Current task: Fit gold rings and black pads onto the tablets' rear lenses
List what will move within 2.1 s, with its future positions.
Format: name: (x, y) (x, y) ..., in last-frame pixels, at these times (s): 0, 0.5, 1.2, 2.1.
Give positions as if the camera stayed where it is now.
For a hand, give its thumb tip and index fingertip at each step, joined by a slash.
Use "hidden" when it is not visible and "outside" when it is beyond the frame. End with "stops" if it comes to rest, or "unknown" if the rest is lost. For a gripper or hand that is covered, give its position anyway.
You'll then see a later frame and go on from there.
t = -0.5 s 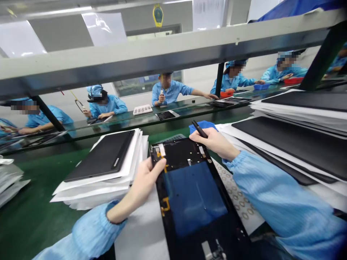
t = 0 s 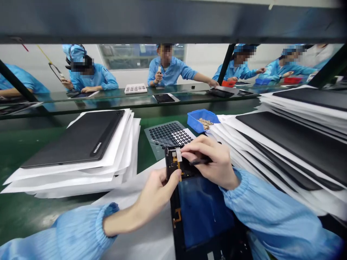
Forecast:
black tablet with exposed internals: (203, 206) (200, 207) (199, 205) (216, 207)
black tweezers: (200, 161) (192, 167) (199, 177) (204, 206)
left hand: (182, 170)/(172, 185) (183, 172)/(174, 187) (184, 172)/(178, 188) (186, 179)/(172, 193)
right hand: (185, 152)/(181, 151) (179, 158)/(173, 153) (185, 160)/(183, 160) (201, 180)/(187, 171)

